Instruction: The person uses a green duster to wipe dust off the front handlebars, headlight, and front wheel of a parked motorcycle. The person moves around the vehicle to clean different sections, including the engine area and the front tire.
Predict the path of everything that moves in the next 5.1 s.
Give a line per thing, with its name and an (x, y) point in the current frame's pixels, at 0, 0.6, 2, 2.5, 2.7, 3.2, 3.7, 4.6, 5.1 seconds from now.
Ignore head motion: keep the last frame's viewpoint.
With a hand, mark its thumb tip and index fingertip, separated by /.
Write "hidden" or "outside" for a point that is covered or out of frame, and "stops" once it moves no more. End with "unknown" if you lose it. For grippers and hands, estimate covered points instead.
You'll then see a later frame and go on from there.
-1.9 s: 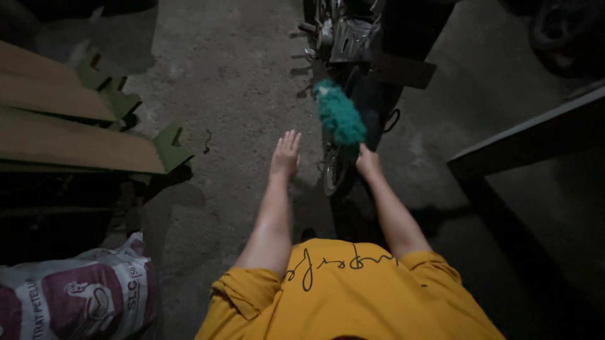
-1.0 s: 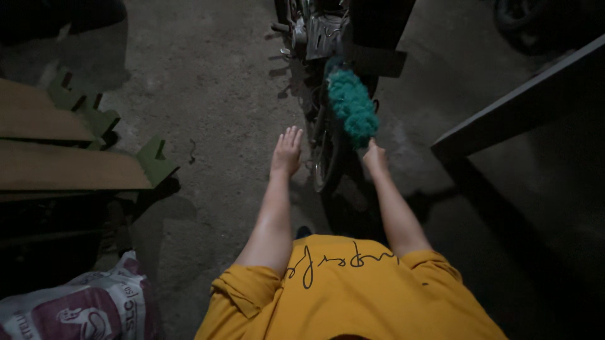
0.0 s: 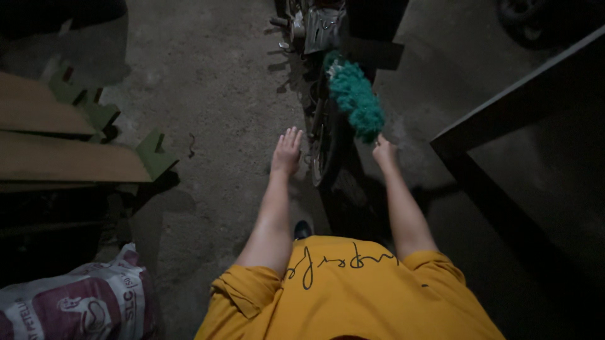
green fluffy duster: (356, 100) (345, 115) (357, 110) (336, 127) (352, 102) (356, 101) (348, 111) (354, 121) (351, 131)
left hand: (295, 154)/(298, 129) (304, 159)/(304, 137) (315, 168)/(311, 145) (314, 173)/(312, 151) (320, 170)/(317, 148) (301, 173)/(301, 152) (289, 178)/(287, 156) (284, 187)/(285, 166) (282, 190)/(283, 169)
right hand: (375, 138)/(375, 131) (366, 160)/(368, 151) (378, 153)/(379, 143) (370, 155)/(366, 148) (382, 139)/(379, 127) (379, 139)/(378, 130) (367, 150)/(369, 145) (373, 166)/(375, 155) (364, 170)/(365, 166)

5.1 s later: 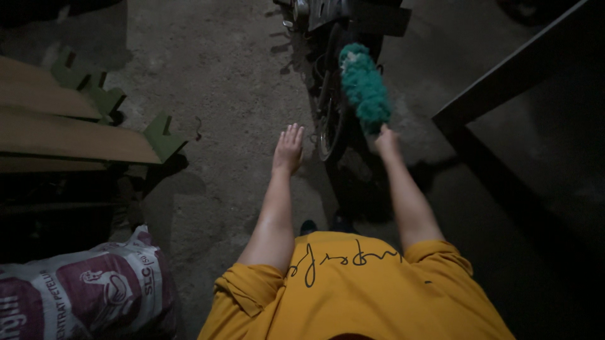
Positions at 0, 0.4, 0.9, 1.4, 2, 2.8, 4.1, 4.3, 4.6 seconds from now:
green fluffy duster: (365, 89) (359, 93) (334, 98) (370, 87) (367, 100) (338, 99) (343, 134) (341, 125) (351, 103)
right hand: (378, 126)/(379, 124) (371, 142)/(376, 128) (362, 134)/(361, 125) (387, 128)/(390, 118) (384, 140)/(384, 134) (366, 138)/(367, 130) (364, 161)/(362, 156) (364, 159)/(363, 153) (372, 145)/(374, 136)

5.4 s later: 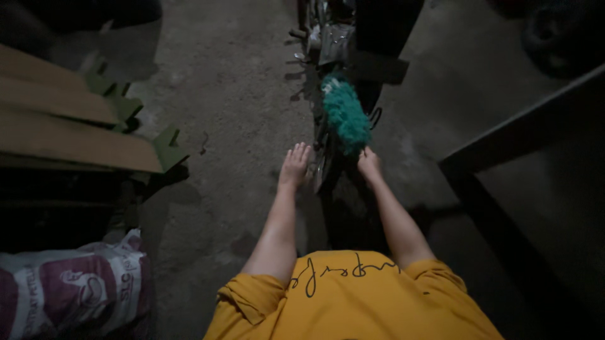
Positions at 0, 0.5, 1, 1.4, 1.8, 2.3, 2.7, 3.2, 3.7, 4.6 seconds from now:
green fluffy duster: (346, 115) (356, 103) (355, 99) (339, 92) (317, 90) (336, 88) (320, 101) (323, 87) (324, 73) (333, 87)
left hand: (305, 165)/(307, 144) (316, 161)/(316, 138) (311, 151)/(313, 129) (293, 132)/(295, 111) (280, 121)/(282, 102) (290, 119)/(297, 100) (270, 119)/(272, 100) (280, 120)/(283, 101) (262, 124)/(262, 103) (284, 125)/(289, 105)
right hand: (362, 151)/(365, 146) (370, 136)/(370, 141) (368, 128)/(371, 137) (350, 120)/(353, 128) (332, 117)/(337, 129) (347, 121)/(349, 129) (329, 119)/(333, 126) (331, 115)/(330, 117) (329, 98)/(333, 101) (342, 120)/(343, 124)

